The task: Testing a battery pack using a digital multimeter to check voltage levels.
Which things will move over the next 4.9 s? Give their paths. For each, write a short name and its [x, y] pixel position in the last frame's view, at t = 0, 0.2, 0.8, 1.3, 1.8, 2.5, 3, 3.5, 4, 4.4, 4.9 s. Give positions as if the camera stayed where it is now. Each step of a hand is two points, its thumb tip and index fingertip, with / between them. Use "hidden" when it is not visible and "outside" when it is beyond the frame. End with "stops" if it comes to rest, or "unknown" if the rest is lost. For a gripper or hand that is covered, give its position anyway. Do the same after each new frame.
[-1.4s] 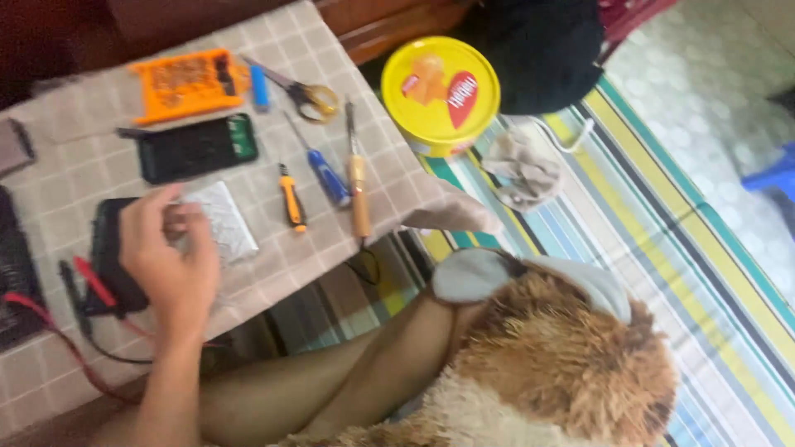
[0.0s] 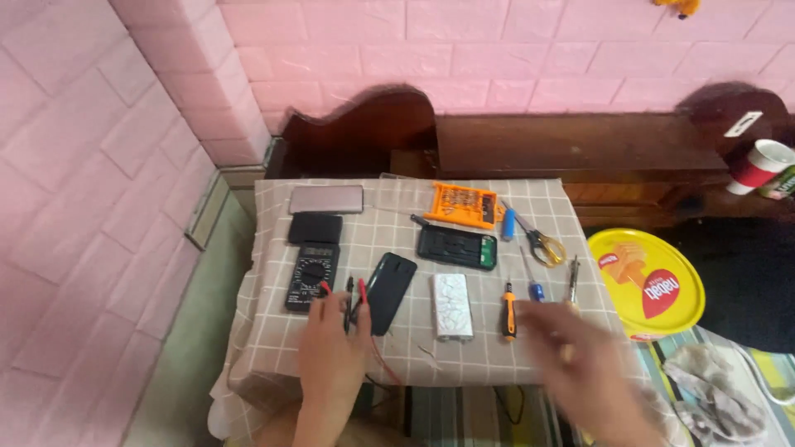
red multimeter probe: [363, 296] [355, 303] [385, 298] [471, 336] [527, 329] [484, 354] [474, 355] [495, 356] [499, 326] [475, 300] [474, 301]
black multimeter probe: [348, 300] [341, 292] [375, 317] [464, 330] [417, 311] [414, 337] [413, 337] [413, 338] [429, 293] stops
orange and black screwdriver: [508, 313] [508, 313] [508, 313] [508, 313] [508, 313] [508, 313] [508, 313] [508, 313] [508, 313] [508, 313] [494, 289]
left hand: [359, 304]/[352, 296] [372, 308]/[346, 306] [383, 313]/[373, 316] [459, 351]/[457, 344] [415, 337]/[424, 305] [407, 332]/[422, 344] [407, 329]/[421, 342] [408, 331]/[420, 343] [425, 296]/[436, 309] [431, 292]/[441, 300] [432, 293]/[440, 300]

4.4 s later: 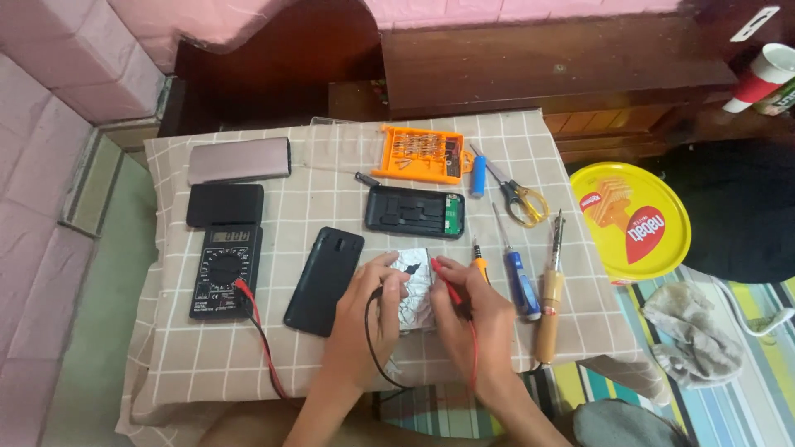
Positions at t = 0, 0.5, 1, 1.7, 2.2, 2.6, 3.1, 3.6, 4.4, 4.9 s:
red multimeter probe: [450, 286] [448, 285] [446, 297] [444, 286] [448, 310] [449, 327] [449, 343] [451, 348] [451, 353] [438, 364]
black multimeter probe: [396, 279] [394, 280] [396, 280] [396, 281] [397, 283] [398, 283] [404, 303] [404, 299] [367, 313] [373, 307]
left hand: [390, 281]/[406, 285] [393, 282]/[404, 286] [394, 283]/[403, 281] [391, 283]/[403, 284] [393, 283]/[405, 286] [395, 285]/[406, 287] [399, 296]/[413, 310] [395, 291]/[410, 302] [352, 305]/[376, 311] [367, 302]/[385, 300]
right hand: [438, 285]/[436, 273] [435, 284]/[434, 267] [435, 295]/[434, 283] [435, 287]/[436, 278] [436, 311]/[440, 301] [438, 326]/[442, 317] [438, 341]/[443, 334] [438, 352]/[444, 345] [434, 349]/[438, 337] [429, 363]/[430, 361]

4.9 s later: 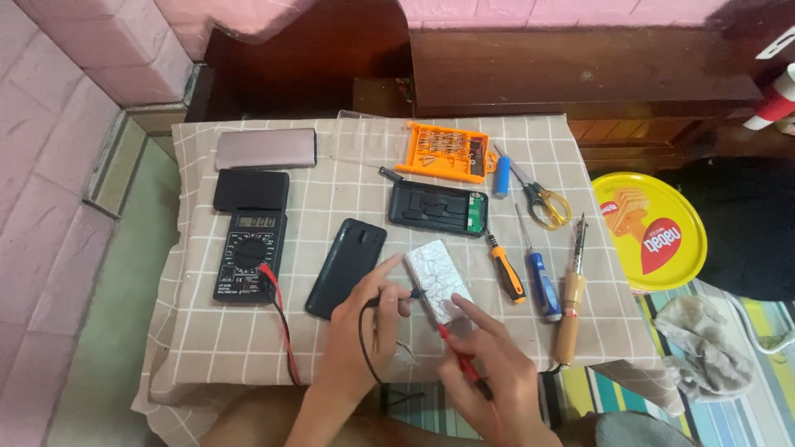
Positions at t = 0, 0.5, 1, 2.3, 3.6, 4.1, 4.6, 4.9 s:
red multimeter probe: [461, 358] [443, 337] [445, 341] [462, 345] [432, 311] [424, 304] [459, 311] [470, 325]
black multimeter probe: [397, 298] [395, 296] [396, 296] [387, 297] [378, 289] [379, 285] [390, 283] [404, 289]
left hand: [393, 292]/[408, 292] [392, 290]/[412, 278] [390, 287]/[411, 279] [378, 289]/[394, 297] [373, 285]/[387, 291] [375, 287]/[386, 287] [392, 291]/[400, 285] [403, 297]/[411, 295]
right hand: [452, 356]/[453, 354] [426, 343]/[434, 341] [429, 349]/[436, 344] [448, 343]/[451, 343] [423, 311]/[428, 312] [417, 306]/[420, 304] [446, 309]/[446, 304] [456, 323]/[457, 323]

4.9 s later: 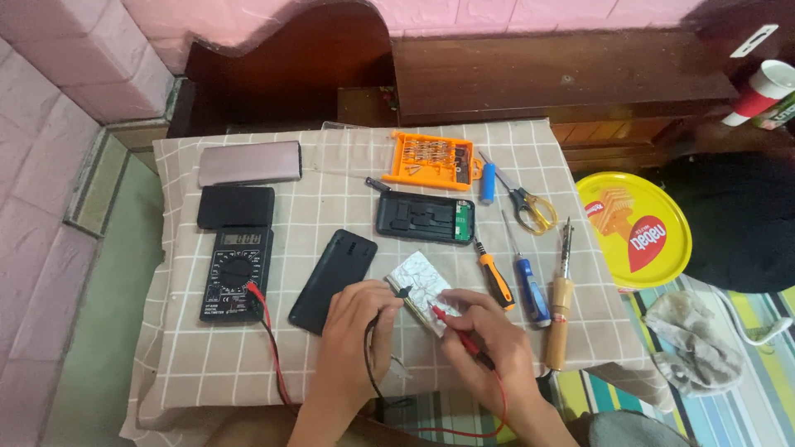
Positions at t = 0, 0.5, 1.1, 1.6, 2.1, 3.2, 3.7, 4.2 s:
red multimeter probe: [461, 335] [485, 371] [465, 374] [470, 378] [469, 377] [444, 352] [450, 358] [466, 371]
black multimeter probe: [393, 303] [407, 327] [401, 322] [401, 322] [400, 322] [386, 313] stops
left hand: [392, 311]/[400, 308] [409, 329]/[415, 328] [394, 319]/[410, 321] [393, 319]/[408, 319] [393, 319]/[406, 317] [380, 314]/[394, 309] stops
right hand: [447, 334]/[448, 334] [463, 368]/[463, 370] [452, 368]/[459, 376] [457, 372]/[466, 383] [455, 371]/[460, 377] [432, 350]/[436, 348] [436, 351]/[440, 351] [457, 361]/[459, 376]

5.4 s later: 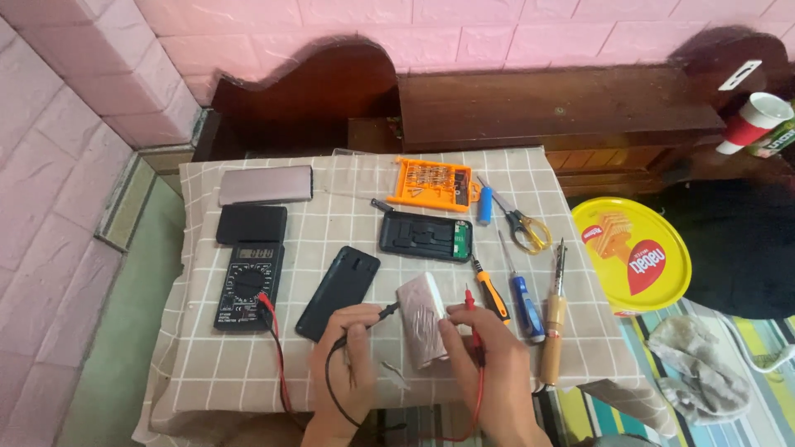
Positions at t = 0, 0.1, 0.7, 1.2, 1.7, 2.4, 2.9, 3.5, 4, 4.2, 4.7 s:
silver battery pack: [424, 319] [423, 320] [429, 341] [427, 341] [427, 341] [427, 341] [427, 341] [427, 338] [423, 331] stops
red multimeter probe: [475, 325] [475, 328] [471, 336] [473, 328] [314, 271] [317, 266] [317, 276] stops
black multimeter probe: [374, 319] [381, 323] [391, 325] [388, 320] [285, 287] [305, 270] [308, 279] stops
blue-handled screwdriver: [524, 300] [524, 300] [524, 300] [524, 300] [524, 300] [524, 300] [534, 307] [518, 382] [468, 362] stops
left hand: [353, 326]/[375, 320] [361, 325]/[383, 321] [380, 324]/[395, 323] [383, 334]/[393, 323] [264, 297]/[296, 253] [310, 284]/[313, 255] [420, 335]/[406, 280] [439, 385]/[414, 304] [428, 372]/[418, 319] [430, 357]/[418, 317] [431, 357]/[415, 310]
right hand: [442, 331]/[445, 325] [446, 331]/[448, 325] [447, 337]/[447, 335] [460, 331]/[462, 314] [318, 283]/[308, 259] [475, 296]/[474, 275] [494, 296]/[507, 284] [500, 366]/[502, 339] [467, 383]/[461, 340] stops

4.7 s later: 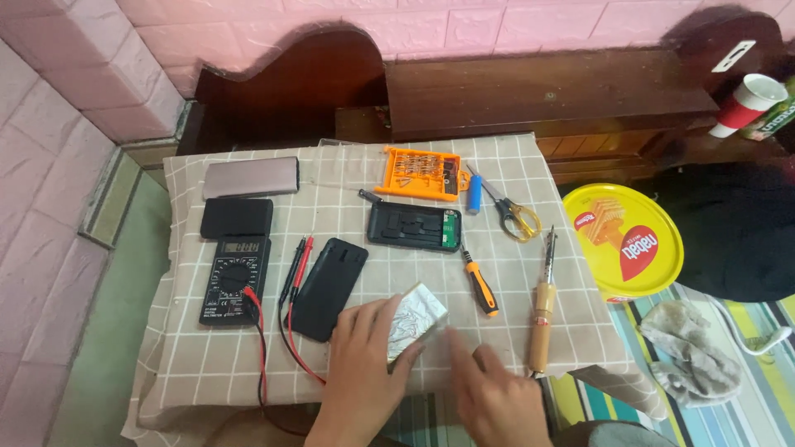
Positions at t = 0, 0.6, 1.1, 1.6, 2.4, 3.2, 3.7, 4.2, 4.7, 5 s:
silver battery pack: [410, 320] [411, 322] [415, 322] [416, 323] [427, 329] stops
blue-handled screwdriver: [455, 348] [445, 357] [446, 362] [447, 365] [453, 355] [455, 344] [454, 343] [453, 346] stops
left hand: [419, 345]/[402, 298] [419, 344]/[400, 294] [424, 345]/[401, 298] [428, 344]/[401, 300] [436, 378]/[407, 289] [439, 374]/[412, 275] [442, 375]/[411, 278] [437, 374]/[410, 278] stops

